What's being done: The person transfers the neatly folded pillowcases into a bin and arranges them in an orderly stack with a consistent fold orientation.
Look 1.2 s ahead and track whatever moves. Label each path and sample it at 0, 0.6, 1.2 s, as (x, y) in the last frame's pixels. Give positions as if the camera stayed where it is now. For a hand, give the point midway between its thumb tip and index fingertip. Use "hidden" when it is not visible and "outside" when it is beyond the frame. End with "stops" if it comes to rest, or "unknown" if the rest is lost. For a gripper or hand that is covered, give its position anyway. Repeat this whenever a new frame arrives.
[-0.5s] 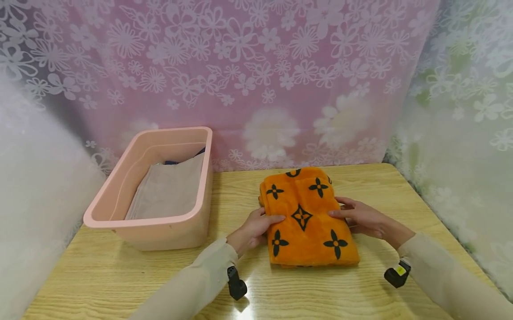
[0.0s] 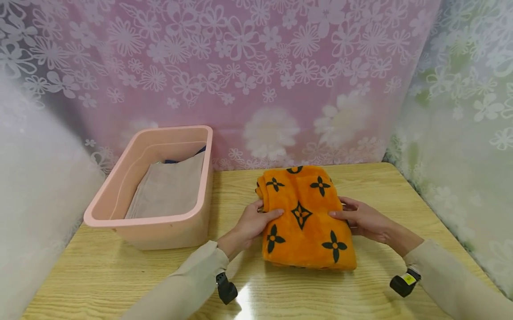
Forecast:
orange pillowcase with black flower pattern: (305, 216) (297, 192) (262, 159)
left hand: (286, 205) (270, 176) (241, 143)
right hand: (337, 204) (333, 180) (310, 142)

